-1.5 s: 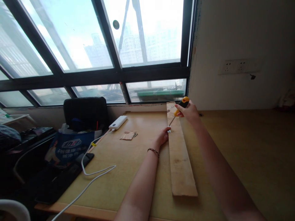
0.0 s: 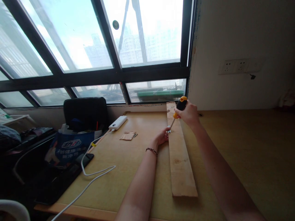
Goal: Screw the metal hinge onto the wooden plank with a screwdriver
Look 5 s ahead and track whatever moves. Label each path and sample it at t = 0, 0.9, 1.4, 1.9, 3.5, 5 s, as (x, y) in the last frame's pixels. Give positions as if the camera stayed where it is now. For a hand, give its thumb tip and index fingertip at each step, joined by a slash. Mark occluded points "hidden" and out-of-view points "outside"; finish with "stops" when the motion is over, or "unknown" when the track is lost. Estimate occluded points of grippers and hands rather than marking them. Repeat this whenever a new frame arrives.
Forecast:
right hand: (175, 108)/(182, 104) (174, 108)/(180, 104) (173, 110)/(178, 105) (171, 111)/(176, 106) (172, 110)/(178, 108) (175, 106)/(183, 105)

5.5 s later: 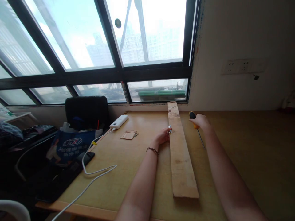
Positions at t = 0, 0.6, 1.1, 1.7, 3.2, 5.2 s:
yellow and black screwdriver: (196, 125) (196, 135) stops
left hand: (172, 129)/(173, 130) (172, 129)/(173, 130) (172, 129)/(174, 130) (172, 129)/(173, 130) (171, 127)/(171, 126) (171, 127)/(170, 124)
right hand: (189, 120)/(195, 120) (191, 132)/(195, 131) (179, 125)/(178, 127) (177, 130)/(172, 131) (176, 129)/(171, 130) (172, 128)/(177, 126)

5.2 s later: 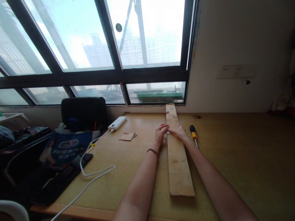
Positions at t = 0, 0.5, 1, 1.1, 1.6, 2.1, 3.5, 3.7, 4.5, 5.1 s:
left hand: (169, 128)/(169, 126) (155, 125)/(154, 124) (167, 131)/(166, 131) (171, 134)/(168, 130) (170, 134)/(168, 132) (169, 133)/(169, 132) (159, 129)/(159, 132) (156, 130)/(157, 132) (139, 136)/(140, 136) (139, 136)/(138, 138)

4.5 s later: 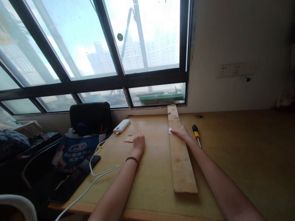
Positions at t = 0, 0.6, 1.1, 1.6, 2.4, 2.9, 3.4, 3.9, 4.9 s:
small metal hinge: (170, 131) (170, 131) (170, 131) (170, 131) (170, 131) (169, 131) (165, 130) (162, 132) (161, 133)
left hand: (143, 137)/(143, 138) (142, 137)/(141, 139) (141, 137)/(141, 138) (158, 135)/(160, 134) (165, 132)/(166, 131) (166, 132)/(166, 130) (164, 133)/(164, 130) (162, 134)/(160, 132) (161, 135)/(159, 132)

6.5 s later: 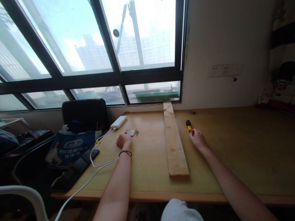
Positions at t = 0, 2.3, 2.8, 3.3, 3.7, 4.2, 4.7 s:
yellow and black screwdriver: (190, 129) (190, 129) (190, 129) (190, 129) (190, 129) (185, 129) (174, 139)
long wooden plank: (174, 137) hidden (145, 135) (143, 135) stops
right hand: (190, 134)/(191, 133) (171, 141)/(172, 138) (171, 141)/(173, 138) (172, 140)/(173, 137) (190, 133)/(193, 133) (188, 133)/(188, 134) (185, 140)/(184, 141)

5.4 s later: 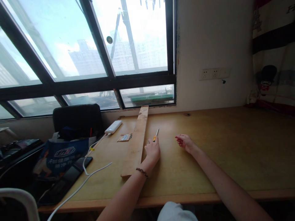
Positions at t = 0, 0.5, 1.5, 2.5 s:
yellow and black screwdriver: (154, 140) (155, 139) (150, 135) (151, 134)
right hand: (176, 136)/(177, 137) (170, 142)/(171, 143) (168, 145)/(169, 146) (168, 145)/(169, 146)

